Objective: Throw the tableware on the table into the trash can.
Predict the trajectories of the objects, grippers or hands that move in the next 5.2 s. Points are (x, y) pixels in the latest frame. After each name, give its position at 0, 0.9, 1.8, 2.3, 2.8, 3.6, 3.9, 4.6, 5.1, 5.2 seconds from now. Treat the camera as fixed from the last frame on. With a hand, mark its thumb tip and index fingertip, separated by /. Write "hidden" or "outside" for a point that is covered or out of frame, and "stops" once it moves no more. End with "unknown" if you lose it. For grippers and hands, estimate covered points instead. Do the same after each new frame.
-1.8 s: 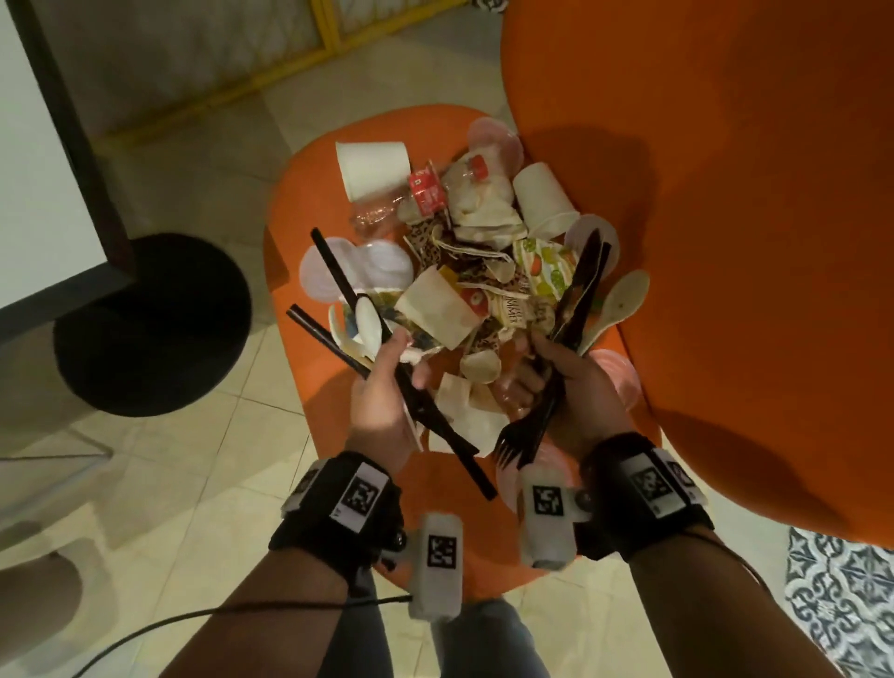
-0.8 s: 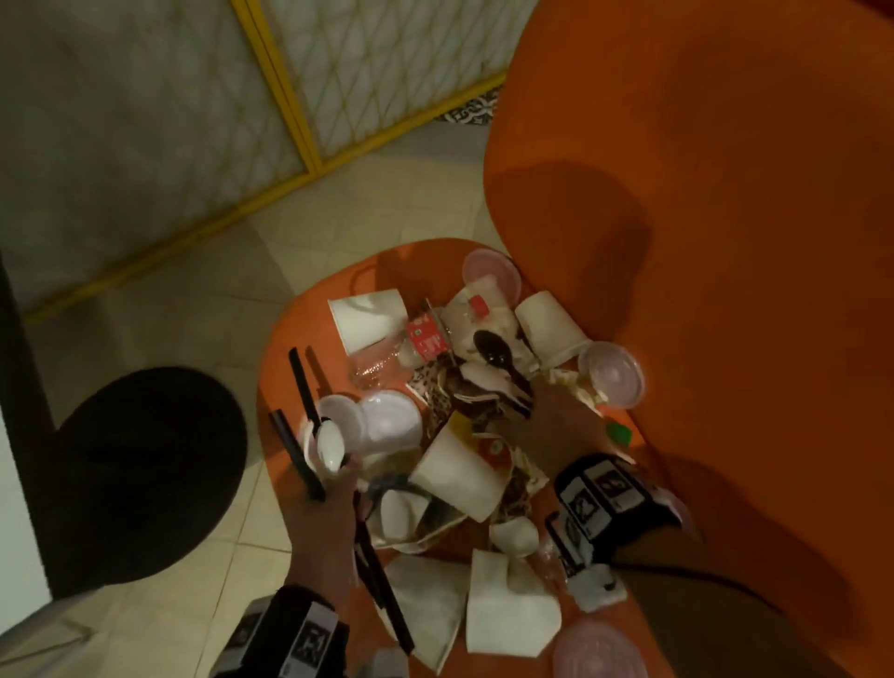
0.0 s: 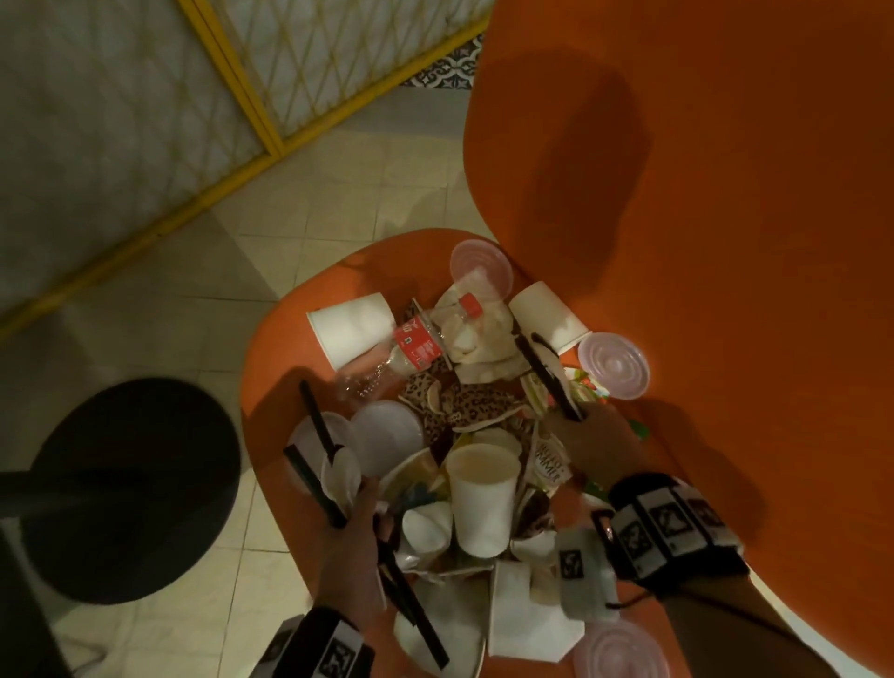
bunch of black straws and white spoons: (352, 503) (361, 467) (350, 586) outside outside outside outside outside stops
bunch of black and white plastic cutlery: (555, 384) (559, 390) (605, 390) (372, 572) outside outside outside outside stops
left hand: (380, 477)/(375, 502) (384, 429)/(385, 456) (381, 570)/(397, 623) outside outside outside outside outside outside outside
right hand: (539, 415)/(552, 436) (547, 446)/(559, 454) (606, 456)/(600, 414) outside outside outside outside outside outside outside

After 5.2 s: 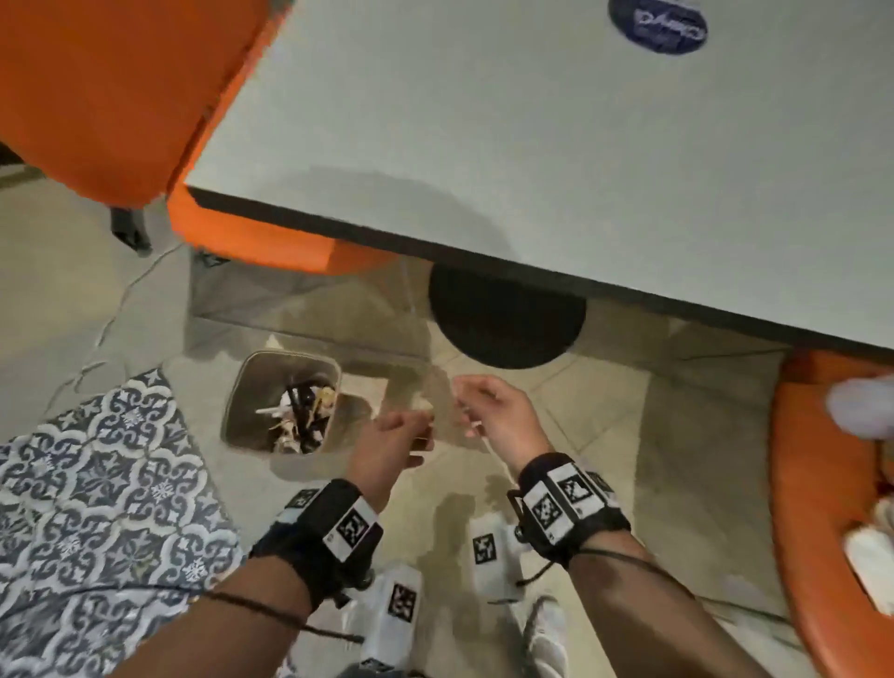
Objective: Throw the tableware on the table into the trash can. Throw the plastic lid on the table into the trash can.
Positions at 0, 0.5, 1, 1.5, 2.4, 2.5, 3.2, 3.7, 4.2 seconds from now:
stack of whitish plastic lids: (876, 403) (876, 403) (886, 399) (871, 400) (865, 417) (864, 421) outside outside outside
left hand: (428, 415)/(434, 424) (837, 514)/(848, 529) outside (889, 434)/(891, 400) outside outside outside outside outside
right hand: (459, 390)/(451, 385) outside outside outside outside outside outside outside outside

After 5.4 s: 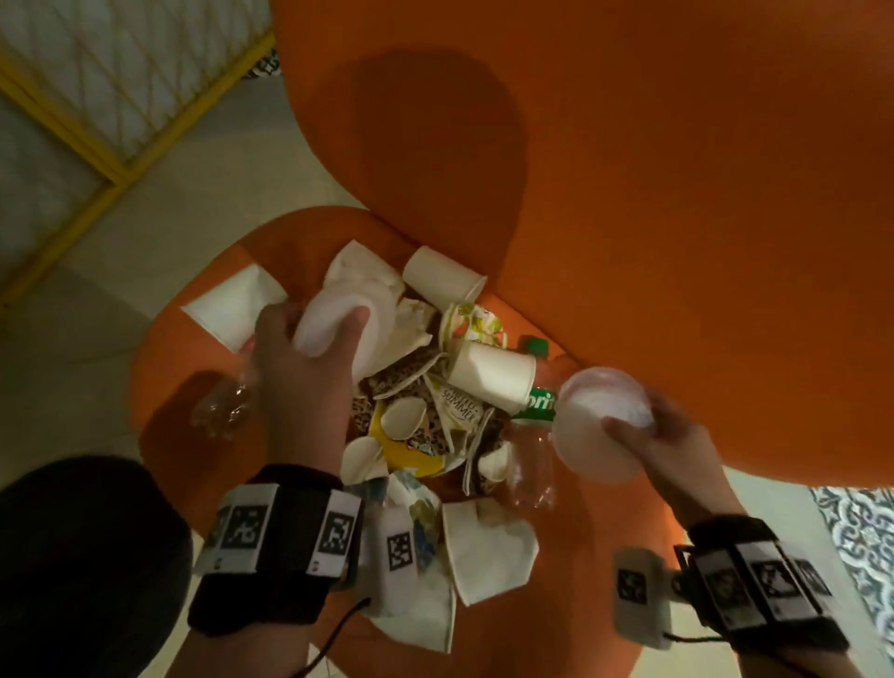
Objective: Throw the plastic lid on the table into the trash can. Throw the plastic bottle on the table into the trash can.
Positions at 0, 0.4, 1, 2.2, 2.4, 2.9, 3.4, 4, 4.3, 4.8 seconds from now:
stack of whitish plastic lids: (346, 324) (340, 443) (363, 541) outside outside outside outside stops
stack of translucent pinkish plastic lids: (602, 424) (570, 428) (568, 414) outside outside outside outside stops
clear bottle with red label: (235, 394) (235, 394) (235, 394) (235, 394) (235, 394) (235, 394) (235, 394) (235, 394) (235, 394) (268, 355)
left hand: (358, 305)/(308, 295) (368, 432)/(325, 418) (376, 546)/(327, 537) outside outside outside outside outside (334, 610)/(336, 610) (268, 408)/(213, 382)
right hand: (604, 420)/(629, 381) (567, 437)/(609, 401) (563, 433)/(604, 402) outside outside outside outside outside (505, 514)/(503, 477) (502, 467)/(560, 422)

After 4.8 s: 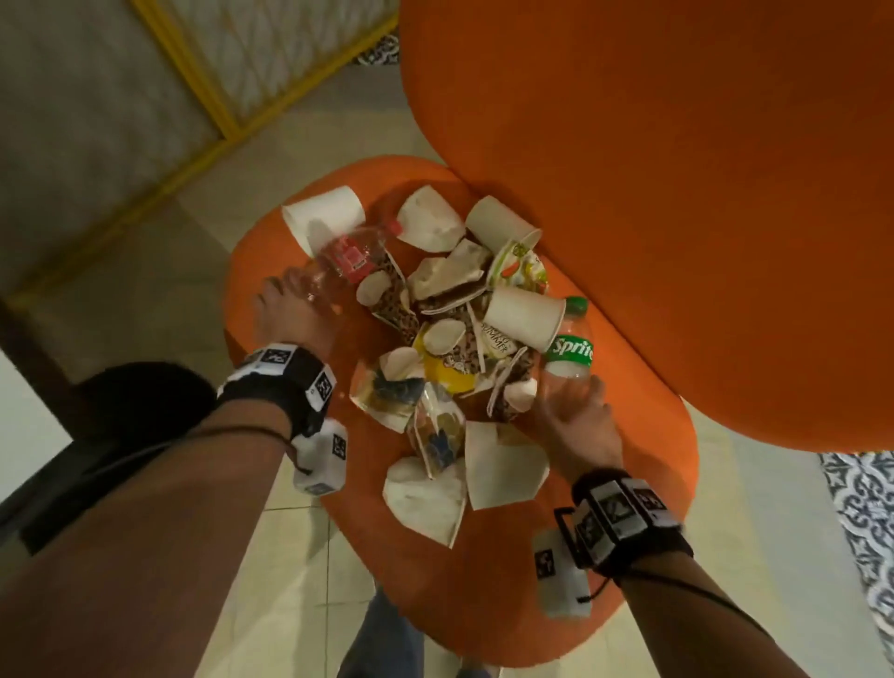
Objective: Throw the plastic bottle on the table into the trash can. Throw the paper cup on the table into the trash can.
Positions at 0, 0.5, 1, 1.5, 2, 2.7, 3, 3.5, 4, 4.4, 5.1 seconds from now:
clear bottle with red label: (344, 260) (347, 260) (158, 622) outside outside hidden hidden hidden hidden hidden outside
Sprite bottle with green label: (568, 358) (587, 339) (326, 560) outside outside stops
white paper cup: (324, 218) (324, 218) (324, 218) (324, 218) (324, 218) (324, 218) (324, 218) (367, 242) (351, 237) (338, 417) outside
white paper cup: (525, 316) (525, 316) (525, 316) (525, 316) (525, 316) (525, 316) (525, 316) (510, 318) (536, 328) (448, 364) outside
left hand: (336, 305)/(295, 275) (337, 310)/(312, 285) outside/(148, 660) outside outside (224, 584)/(232, 577) (349, 427)/(348, 420) (379, 278)/(348, 229) (370, 260)/(328, 239) (352, 425)/(323, 408) outside
right hand: (528, 395)/(589, 373) (555, 416)/(612, 363) outside/(311, 620) outside outside (281, 563)/(257, 559) (496, 401)/(481, 386) (513, 344)/(517, 284) (506, 342)/(546, 306) (412, 399)/(433, 348) outside

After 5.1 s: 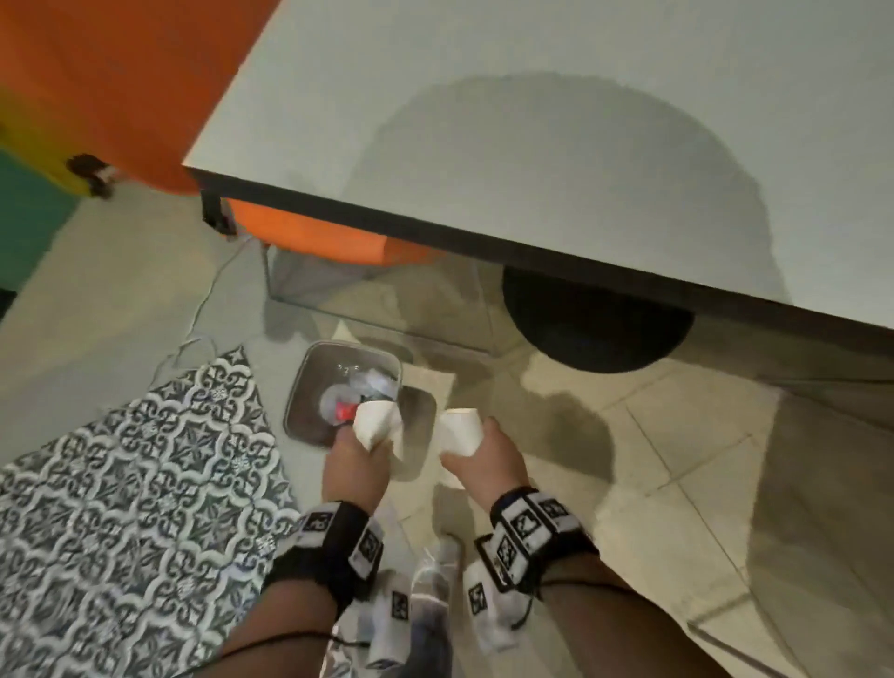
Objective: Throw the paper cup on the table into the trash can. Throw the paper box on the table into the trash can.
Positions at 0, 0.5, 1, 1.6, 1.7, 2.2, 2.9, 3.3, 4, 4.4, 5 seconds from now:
white paper cup: (376, 424) (313, 416) hidden hidden hidden hidden hidden hidden hidden hidden hidden
white paper cup: (460, 432) (342, 414) stops
flattened white and blue-printed paper cups: outside outside outside outside outside outside outside outside outside (415, 452) (286, 384)
flattened white paper cup: hidden hidden hidden outside outside outside outside outside outside (549, 464) (309, 357)
left hand: (390, 445)/(362, 442) (322, 418)/(310, 418) (670, 478)/(673, 468) outside outside outside outside outside outside (430, 436)/(397, 437) (327, 402)/(305, 381)
right hand: (441, 454)/(471, 434) (335, 410)/(381, 365) (729, 492)/(737, 458) outside outside outside outside outside outside (537, 442)/(556, 430) (329, 381)/(350, 346)

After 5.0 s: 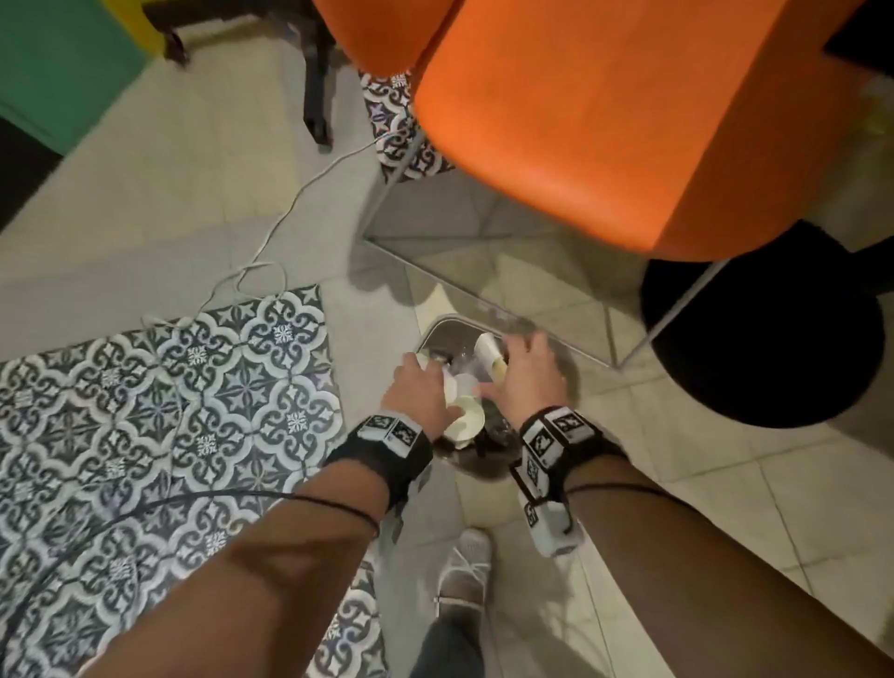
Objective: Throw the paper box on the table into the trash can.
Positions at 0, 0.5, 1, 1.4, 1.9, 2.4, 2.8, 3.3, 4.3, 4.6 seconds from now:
flattened white and blue-printed paper cups: (439, 382) (467, 398) (457, 412) stops
flattened white paper cup: (490, 358) (513, 385) (525, 397) (525, 397) (525, 397) (525, 397) (525, 397) (525, 397) (525, 397) hidden
crushed blue-patterned paper cup: outside outside outside outside outside outside outside outside (700, 635) (427, 444)
flattened yellow and leopard-print paper cups: outside outside outside outside outside outside outside outside outside (545, 416)
left hand: (460, 404)/(431, 367) (490, 399)/(485, 356) outside outside outside outside outside outside (780, 657)/(747, 631) (451, 440)/(418, 449)
right hand: (476, 381)/(506, 340) (527, 415)/(537, 372) outside outside outside outside outside outside outside (552, 447)/(559, 421)

